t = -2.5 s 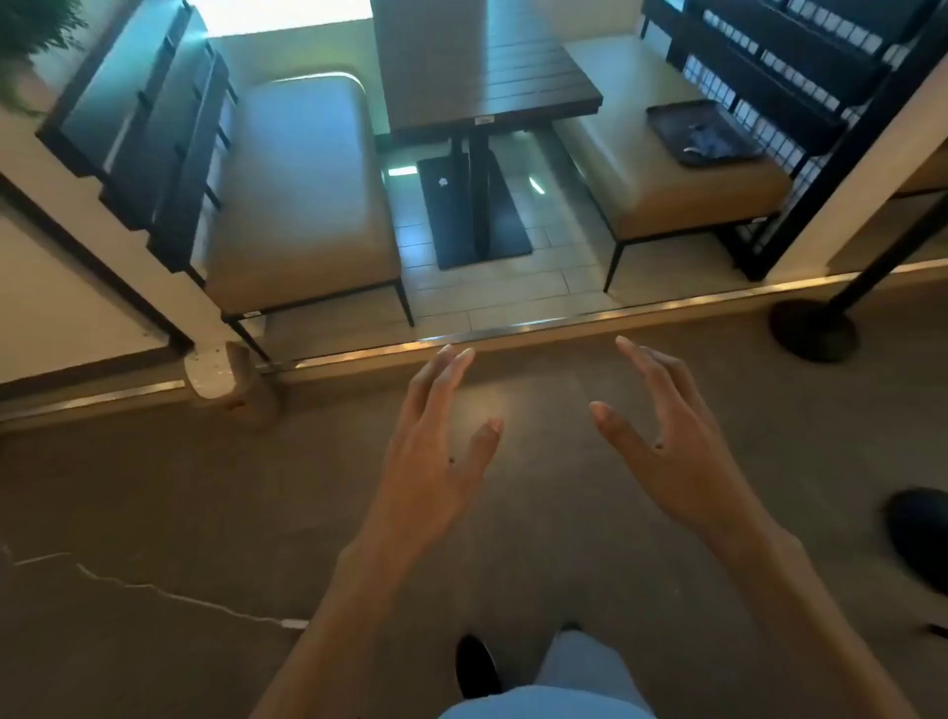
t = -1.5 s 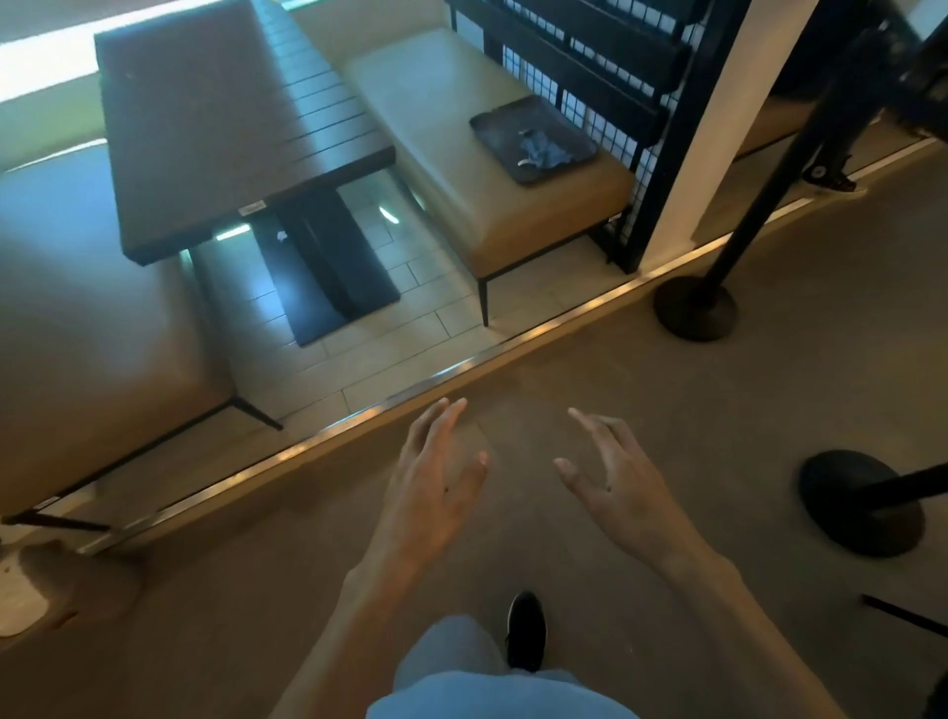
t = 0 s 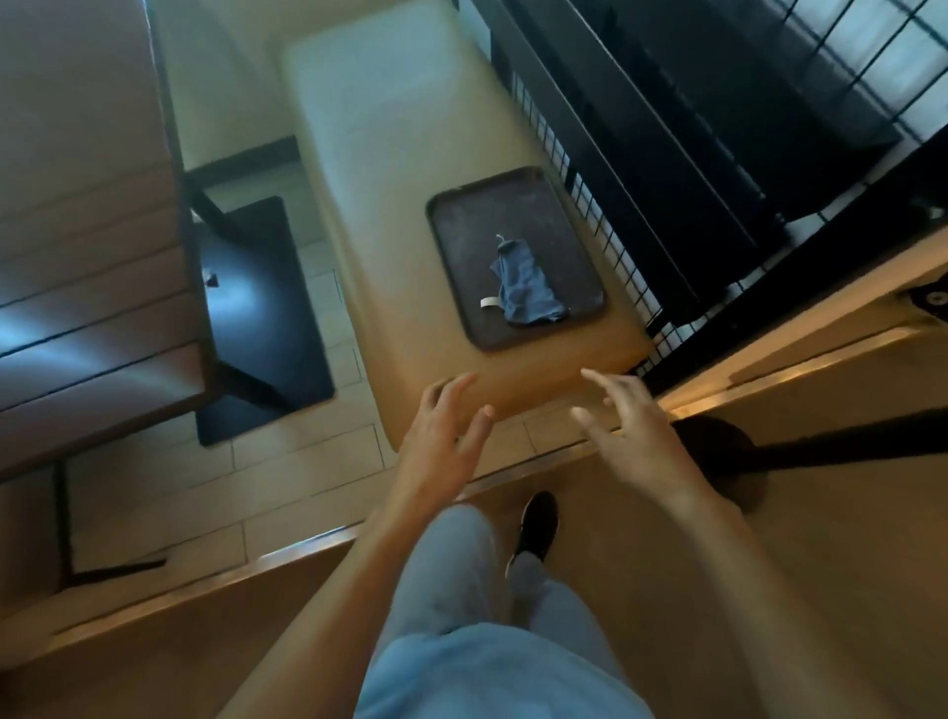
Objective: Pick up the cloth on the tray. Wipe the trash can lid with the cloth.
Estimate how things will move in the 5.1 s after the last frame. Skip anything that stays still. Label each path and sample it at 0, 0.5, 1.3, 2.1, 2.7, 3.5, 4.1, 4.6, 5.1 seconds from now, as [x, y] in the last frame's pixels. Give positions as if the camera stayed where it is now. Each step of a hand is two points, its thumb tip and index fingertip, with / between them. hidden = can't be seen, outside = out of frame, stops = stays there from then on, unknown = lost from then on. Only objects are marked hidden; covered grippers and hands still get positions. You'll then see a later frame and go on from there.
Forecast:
blue cleaning cloth: [524, 285] [524, 285] [524, 284] [533, 232] [521, 264] [238, 503] outside outside outside
left hand: [491, 404]/[475, 370] [520, 261]/[508, 254] [507, 251]/[494, 252] [520, 238]/[519, 233] [496, 243]/[496, 231] [182, 488]/[189, 463] outside outside outside
right hand: [576, 408]/[584, 365] [561, 270]/[564, 253] [521, 250]/[523, 238] [544, 237]/[543, 215] [537, 230]/[528, 213] [242, 443]/[227, 432] outside outside outside

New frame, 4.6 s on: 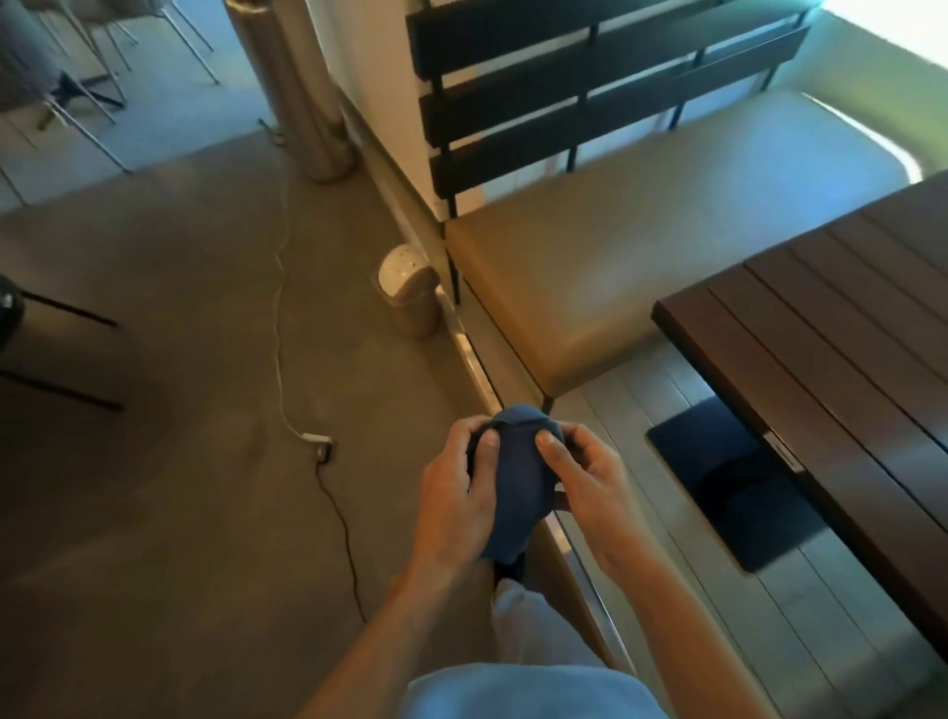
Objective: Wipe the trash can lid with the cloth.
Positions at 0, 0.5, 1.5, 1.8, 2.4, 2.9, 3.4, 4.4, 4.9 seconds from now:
blue cleaning cloth: [518, 477] [434, 299] [313, 140] [329, 96] [341, 70] [319, 77] [283, 113] [321, 197] [361, 239]
left hand: [494, 431]/[504, 424] [408, 262]/[419, 260] [306, 123]/[306, 120] [326, 87]/[331, 89] [340, 71]/[351, 73] [314, 69]/[331, 82] [282, 105]/[296, 111] [324, 188]/[332, 193] [366, 228]/[372, 228]
right hand: [544, 437]/[534, 432] [455, 267]/[448, 270] [329, 118]/[329, 126] [338, 77]/[339, 88] [342, 45]/[350, 69] [328, 66]/[326, 69] [297, 117]/[299, 118] [306, 208]/[315, 211] [395, 242]/[401, 243]

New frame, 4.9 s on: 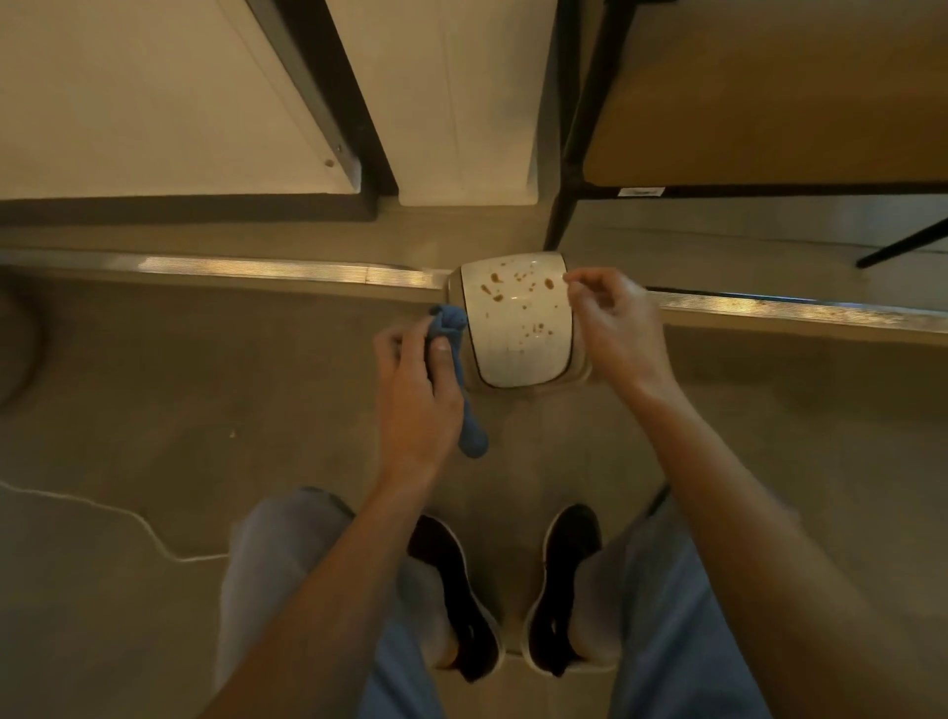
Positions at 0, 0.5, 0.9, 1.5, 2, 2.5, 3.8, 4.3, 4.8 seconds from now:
blue cleaning cloth: [459, 374] [463, 324] [466, 315] [461, 302] [465, 306] [462, 335] [476, 268] [463, 271] [460, 279]
left hand: [439, 343]/[435, 326] [461, 287]/[455, 264] [467, 309]/[462, 289] [465, 288]/[460, 271] [467, 306]/[456, 289] [482, 253]/[483, 245] [477, 276]/[473, 257] [462, 276]/[459, 255] [469, 280]/[460, 260]
right hand: [577, 282]/[567, 271] [536, 256]/[526, 262] [539, 264]/[529, 258] [542, 262]/[530, 256] [542, 263]/[530, 262] [540, 263]/[529, 260] stops

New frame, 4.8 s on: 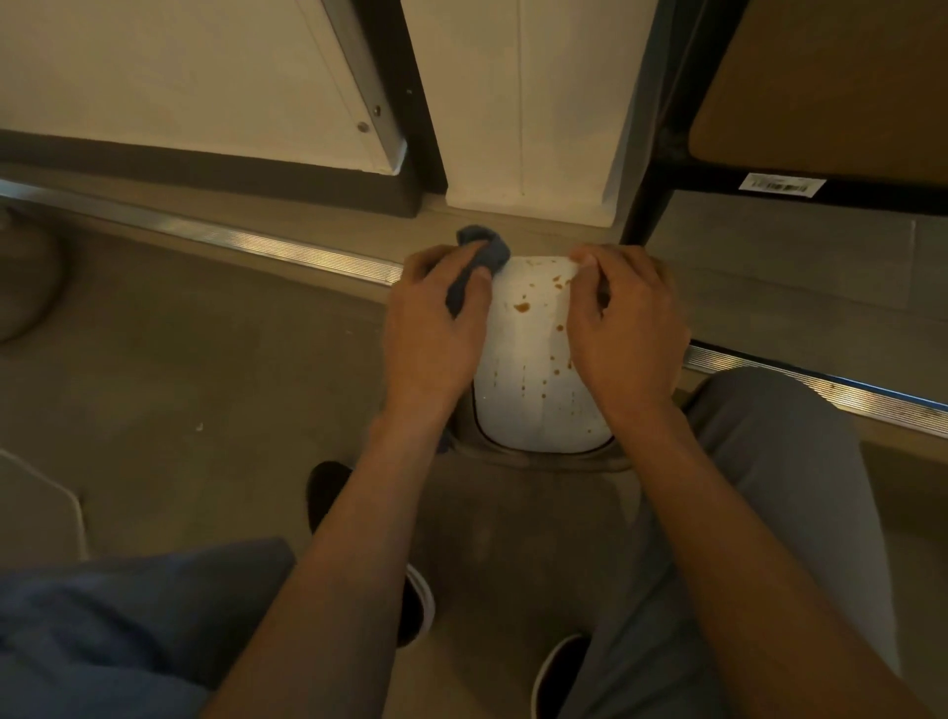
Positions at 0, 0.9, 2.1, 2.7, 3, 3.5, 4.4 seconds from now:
blue cleaning cloth: [472, 267] [462, 356] [465, 359] [461, 358] [459, 364] [456, 359] [472, 304]
left hand: [483, 268]/[479, 242] [486, 367]/[469, 325] [442, 287]/[439, 262] [442, 259]/[458, 250] [450, 351]/[429, 310] [456, 367]/[433, 319] [474, 291]/[469, 253]

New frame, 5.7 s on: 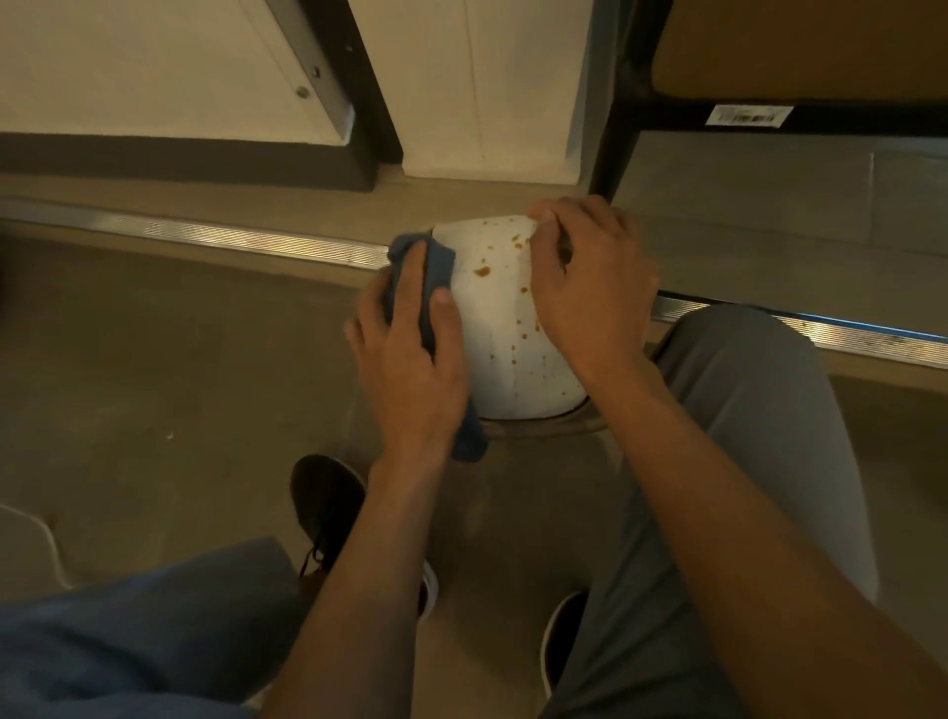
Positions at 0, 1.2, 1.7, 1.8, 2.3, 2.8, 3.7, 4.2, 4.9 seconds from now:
blue cleaning cloth: [436, 304] [442, 339] [446, 340] [446, 339] [444, 335] [445, 293] [436, 346] [432, 298] [435, 330]
left hand: [440, 297]/[414, 248] [437, 220]/[428, 191] [435, 226]/[434, 211] [431, 222]/[432, 211] [438, 215]/[440, 203] [439, 248]/[433, 219] [412, 239]/[403, 218] [426, 253]/[419, 211] [448, 324]/[417, 277]

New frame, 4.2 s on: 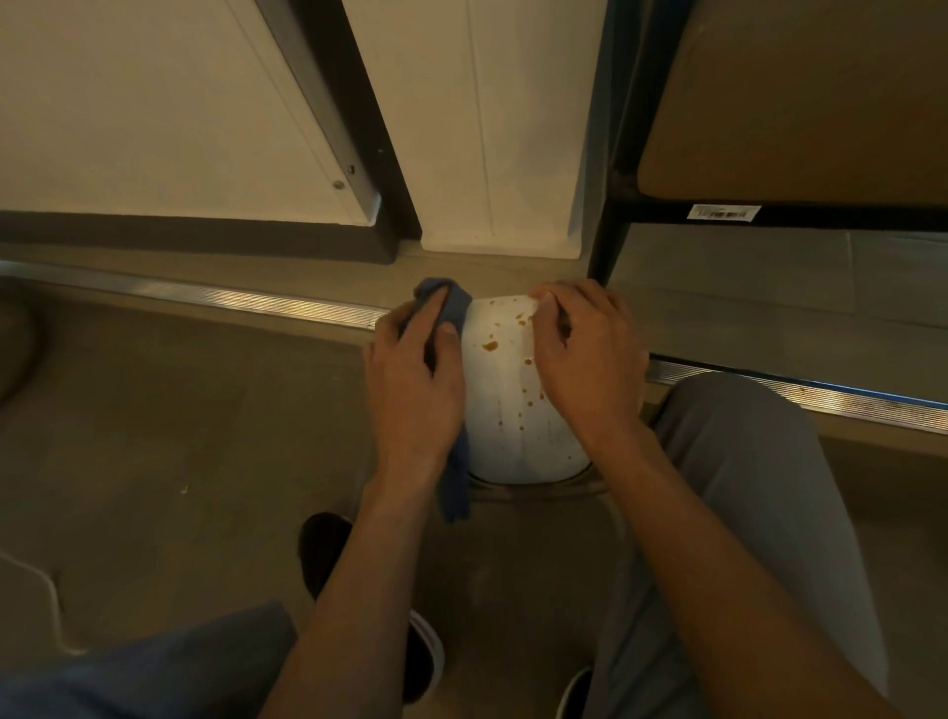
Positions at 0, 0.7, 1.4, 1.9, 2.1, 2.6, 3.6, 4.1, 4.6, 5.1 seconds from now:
blue cleaning cloth: [449, 363] [451, 393] [452, 369] [447, 342] [467, 369] [464, 389] [468, 405] [499, 404] [496, 388] [493, 402]
left hand: [444, 324]/[439, 288] [463, 388]/[436, 345] [448, 337]/[434, 304] [456, 334]/[448, 300] [483, 394]/[476, 353] [477, 413]/[473, 374] [483, 430]/[473, 389] [513, 435]/[507, 391] [509, 416]/[500, 379] [504, 430]/[500, 389]

